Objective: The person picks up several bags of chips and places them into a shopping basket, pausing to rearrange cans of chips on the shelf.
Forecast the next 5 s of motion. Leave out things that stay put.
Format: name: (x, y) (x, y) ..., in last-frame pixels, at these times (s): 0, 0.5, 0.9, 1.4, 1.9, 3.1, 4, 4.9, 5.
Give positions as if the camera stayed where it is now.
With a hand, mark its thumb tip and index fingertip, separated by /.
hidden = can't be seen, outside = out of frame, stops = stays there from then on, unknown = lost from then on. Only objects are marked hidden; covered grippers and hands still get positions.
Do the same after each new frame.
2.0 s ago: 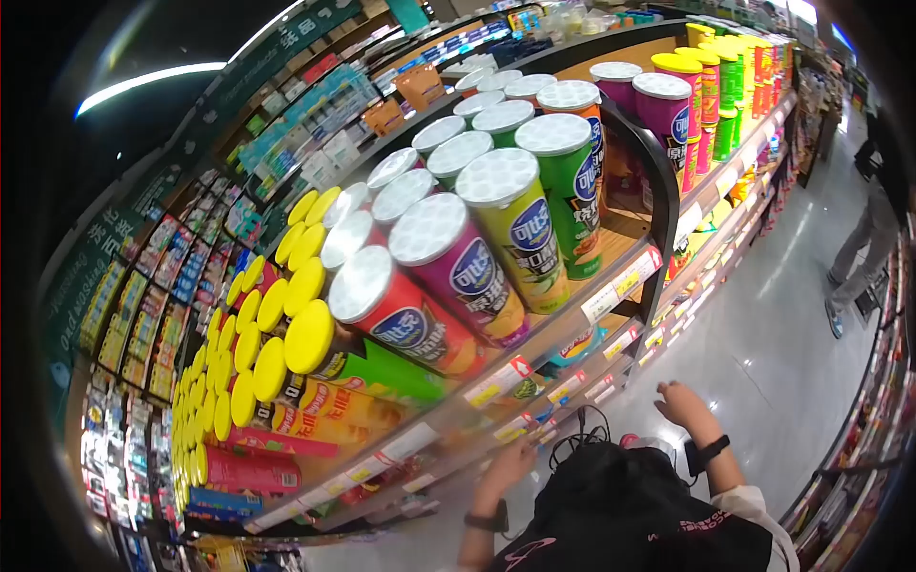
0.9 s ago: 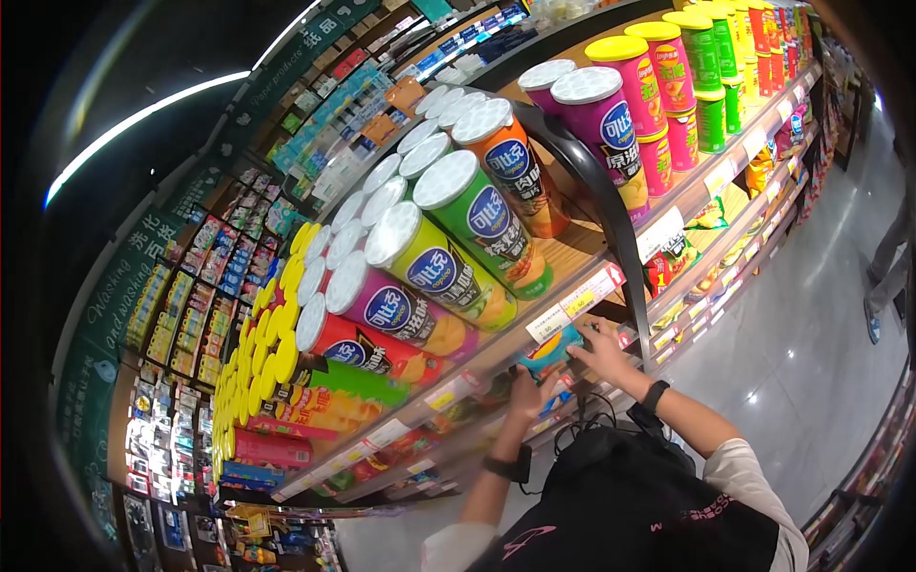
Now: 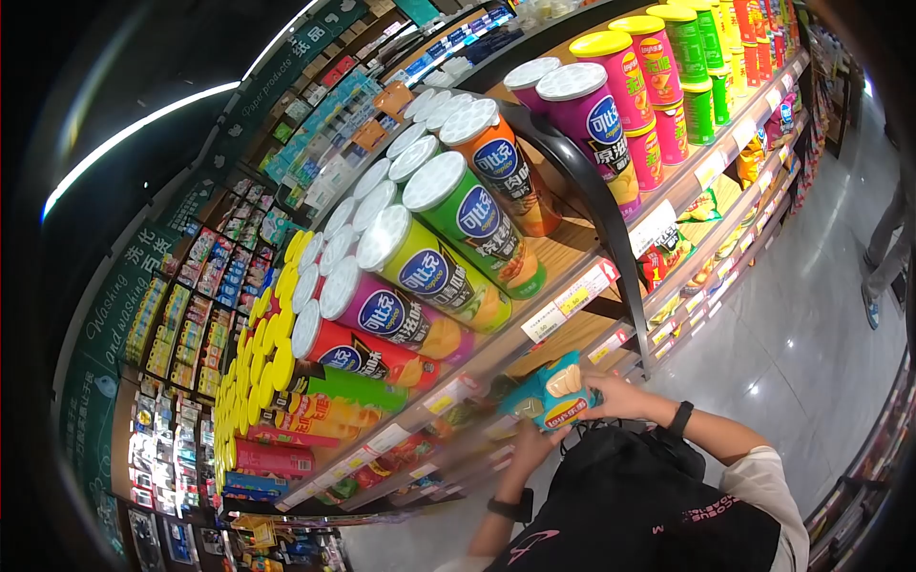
teal Lay's chip bag: (552, 398) (555, 411) (561, 415) (587, 404) (606, 398) (687, 378) (664, 372) (552, 467) (528, 490)
left hand: (567, 429)/(554, 416) (574, 446)/(558, 419) (570, 457)/(553, 429) (573, 429)/(555, 408) (600, 431)/(569, 398) (684, 402)/(657, 360) (652, 419)/(631, 375) (563, 491)/(550, 460) (541, 508)/(530, 479)
right hand: (584, 419)/(582, 395) (597, 440)/(605, 406) (596, 445)/(606, 391) (609, 429)/(612, 353) (627, 413)/(630, 355) (712, 362)/(681, 367) (680, 388)/(686, 345) (574, 482)/(577, 428) (543, 505)/(551, 455)

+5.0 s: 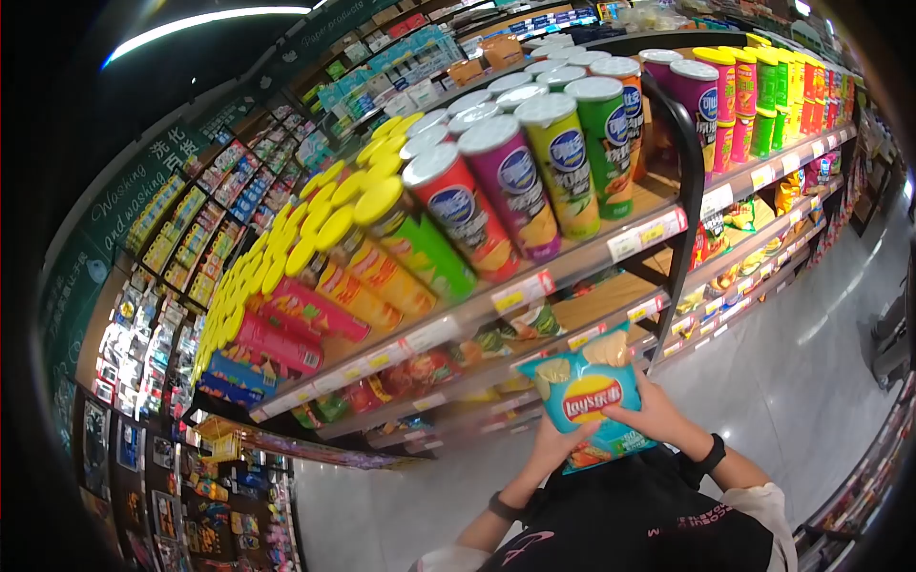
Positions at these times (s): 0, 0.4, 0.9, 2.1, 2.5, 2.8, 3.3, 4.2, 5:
teal Lay's chip bag: (590, 399) (553, 456) (487, 521) outside outside outside outside outside outside
left hand: (597, 422)/(585, 394) (503, 482)/(521, 477) (417, 569)/(431, 559) outside outside outside outside outside outside
right hand: (609, 410)/(617, 364) (522, 465)/(521, 474) (399, 564)/(413, 563) outside/(284, 571) outside outside outside outside outside

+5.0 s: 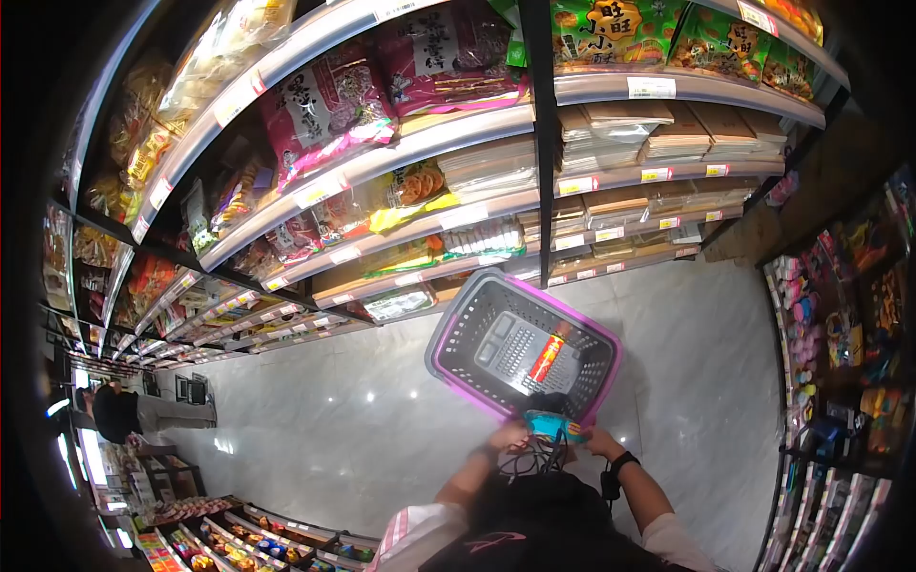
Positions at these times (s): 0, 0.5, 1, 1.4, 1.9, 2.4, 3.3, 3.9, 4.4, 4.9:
teal Lay's chip bag: (552, 426) (560, 374) stops
left hand: (529, 432)/(533, 435) (537, 427)/(538, 428) (491, 412)/(489, 405) (474, 442)/(471, 422) (501, 453)/(493, 437) (499, 522)/(483, 514) outside outside outside outside
right hand: (580, 445)/(579, 432) (585, 438)/(585, 432) (628, 449)/(630, 445) (646, 450)/(653, 444) (664, 412)/(670, 400) (672, 385)/(675, 372) (504, 492)/(506, 477) (354, 470)/(354, 457) (269, 480)/(265, 472) (252, 499)/(248, 492)

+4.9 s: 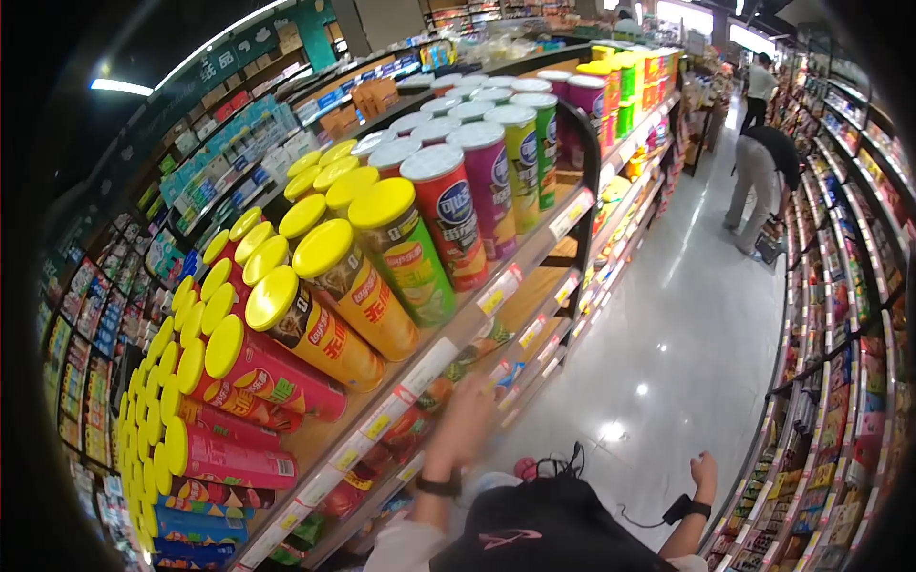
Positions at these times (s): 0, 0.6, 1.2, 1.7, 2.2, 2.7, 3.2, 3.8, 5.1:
yellow and green Lay's chip bag: (494, 340) (494, 340) (515, 316) (532, 332) (571, 526) outside (542, 531) (553, 539) outside
left hand: (498, 402)/(493, 382) (470, 343)/(461, 343) (508, 316)/(481, 324) (564, 355)/(529, 350) (612, 521)/(575, 530) outside (593, 529)/(562, 546) (586, 536)/(574, 531) outside
right hand: (690, 461)/(700, 456) (602, 318)/(602, 309) (530, 319)/(517, 294) (556, 349)/(535, 330) (618, 509)/(578, 501) outside (532, 527)/(509, 519) (539, 544)/(520, 538) outside

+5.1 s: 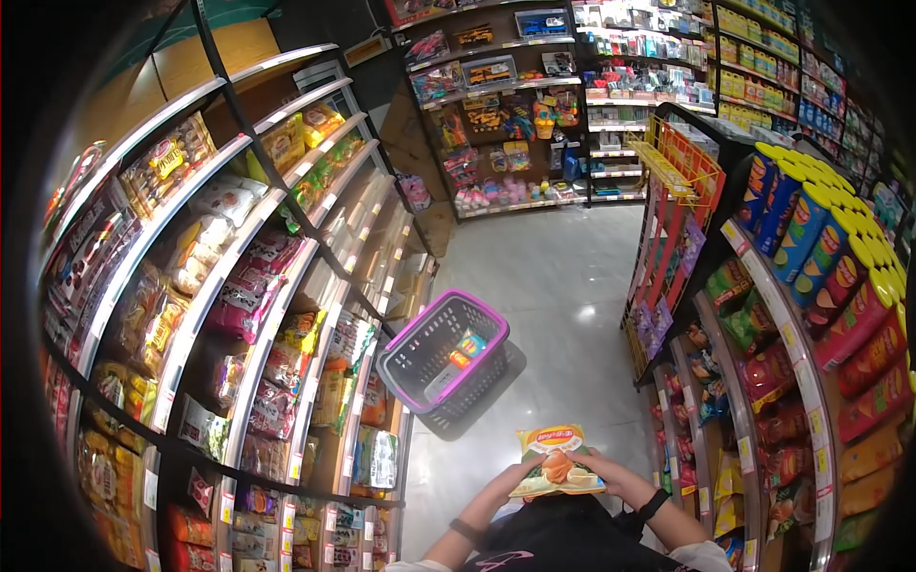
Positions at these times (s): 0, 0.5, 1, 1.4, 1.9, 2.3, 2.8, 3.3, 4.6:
yellow and green Lay's chip bag: (555, 459) (532, 423) (507, 353) (522, 348) (489, 296) (470, 295) (462, 309) (473, 325) (499, 335)
left hand: (543, 457)/(550, 466) (515, 430)/(512, 409) (512, 323)/(500, 315) (504, 296)/(511, 306) (461, 252)/(463, 253) (435, 243)/(436, 252) (434, 271)/(438, 274) (447, 299)/(453, 301) (473, 307)/(480, 307)
right hand: (570, 453)/(572, 453) (539, 423)/(542, 394) (529, 311)/(521, 302) (525, 281)/(521, 293) (477, 239)/(481, 245) (456, 247)/(462, 252) (443, 252)/(445, 259) (450, 277)/(451, 281) (480, 296)/(479, 299)

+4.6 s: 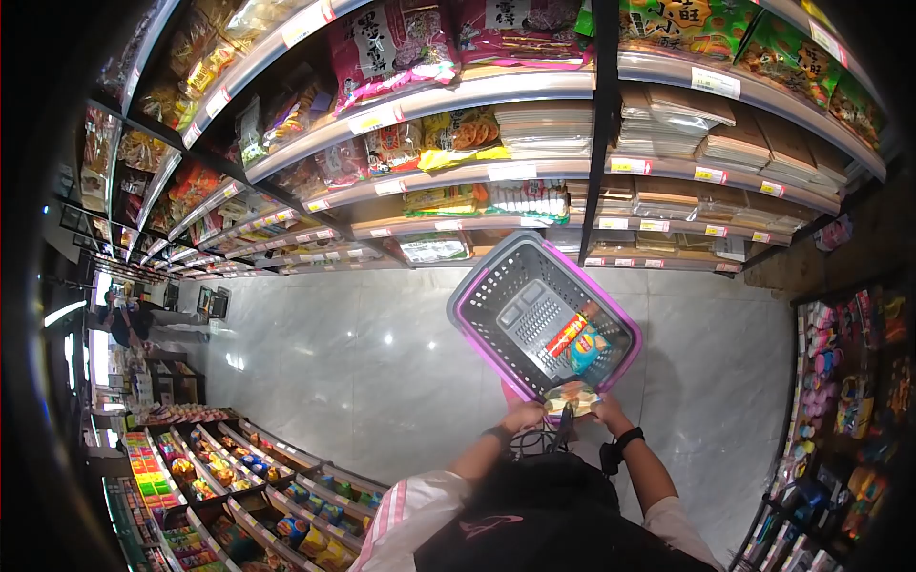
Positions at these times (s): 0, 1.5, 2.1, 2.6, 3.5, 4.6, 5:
yellow and green Lay's chip bag: (570, 400) (558, 352) stops
left hand: (547, 408)/(546, 417) (425, 437)/(421, 423) (371, 489)/(370, 485) (330, 432)/(332, 429) (303, 457)/(304, 455) (306, 436)/(314, 440) (316, 417)/(324, 420)
right hand: (590, 405)/(593, 398) (609, 438)/(609, 440) (507, 395)/(510, 390) (446, 315)/(455, 317) (307, 339)/(311, 336) (252, 369)/(254, 368) (268, 343)/(271, 338)

